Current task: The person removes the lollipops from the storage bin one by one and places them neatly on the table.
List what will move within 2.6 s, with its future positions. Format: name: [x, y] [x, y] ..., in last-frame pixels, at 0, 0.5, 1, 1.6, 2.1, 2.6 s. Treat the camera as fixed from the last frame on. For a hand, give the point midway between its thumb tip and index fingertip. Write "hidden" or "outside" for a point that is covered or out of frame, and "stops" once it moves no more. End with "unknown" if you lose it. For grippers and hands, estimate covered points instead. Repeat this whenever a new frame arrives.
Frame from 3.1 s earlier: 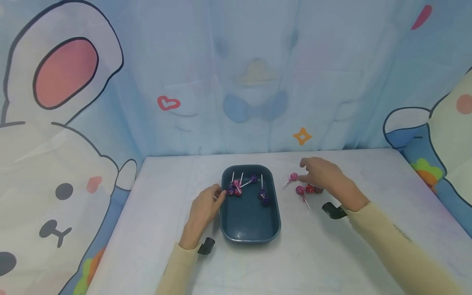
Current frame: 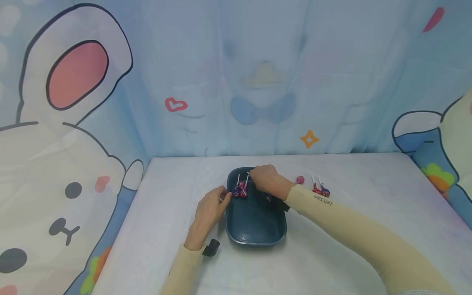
purple lollipop: [251, 175] [253, 177] [252, 176] [260, 175] [272, 172] [288, 170]
right hand: [270, 180] [271, 182] [271, 182] [277, 182] [284, 177] [298, 176]

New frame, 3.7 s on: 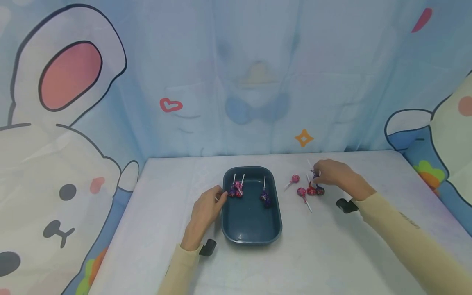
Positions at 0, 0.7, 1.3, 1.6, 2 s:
purple lollipop: [316, 173] [326, 181] [327, 185] stops
right hand: [325, 178] [336, 186] [335, 184] [331, 180] [323, 175]

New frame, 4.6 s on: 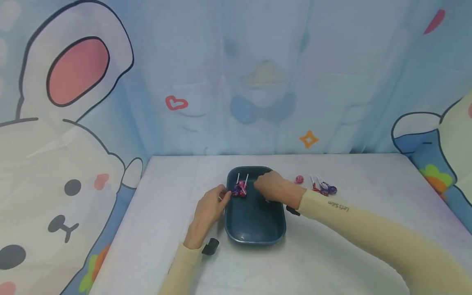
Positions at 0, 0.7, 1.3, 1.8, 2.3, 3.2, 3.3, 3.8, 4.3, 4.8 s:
purple lollipop: hidden hidden [265, 194] [265, 190] [271, 185] [290, 188] [294, 190] [306, 202] [308, 206] [309, 205]
right hand: [276, 193] [276, 192] [273, 188] [276, 187] [283, 188] [302, 192] [305, 195] [314, 204] stops

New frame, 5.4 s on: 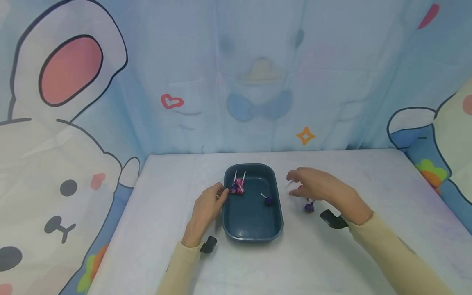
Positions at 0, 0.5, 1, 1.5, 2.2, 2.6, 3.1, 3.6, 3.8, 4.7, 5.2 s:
dark purple lollipop: [268, 201] [268, 201] hidden hidden [267, 200] [265, 196] [268, 191] [281, 189] [290, 190] [311, 194] [321, 194]
right hand: [300, 188] [283, 191] [277, 195] [276, 197] [275, 196] [276, 194] [279, 191] [291, 192] [299, 192] [318, 194] [328, 196]

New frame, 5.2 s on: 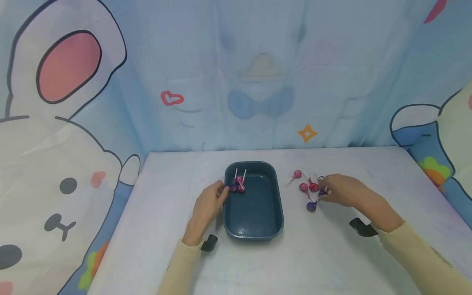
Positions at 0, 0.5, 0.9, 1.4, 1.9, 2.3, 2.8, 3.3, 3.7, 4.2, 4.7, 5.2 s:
dark purple lollipop: [323, 193] [333, 199] [333, 200] [334, 206] stops
right hand: [329, 194] [341, 205] [340, 205] [332, 195] [318, 187] [301, 181] [279, 183] [266, 185] [259, 190] [253, 188] [257, 187] [260, 185]

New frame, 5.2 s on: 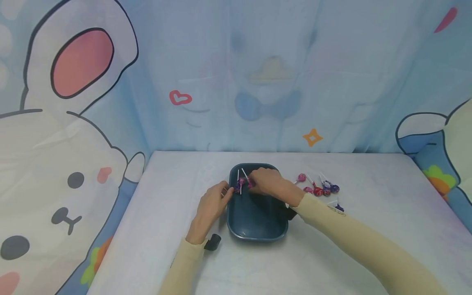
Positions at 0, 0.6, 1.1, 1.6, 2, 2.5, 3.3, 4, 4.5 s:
pink lollipop bunch: [251, 184] [259, 181] [268, 180] [282, 180] [296, 182] [310, 190] [320, 199] stops
right hand: [264, 187] [273, 185] [282, 186] [293, 185] [307, 187] [321, 194] [330, 201] [329, 196] [316, 177]

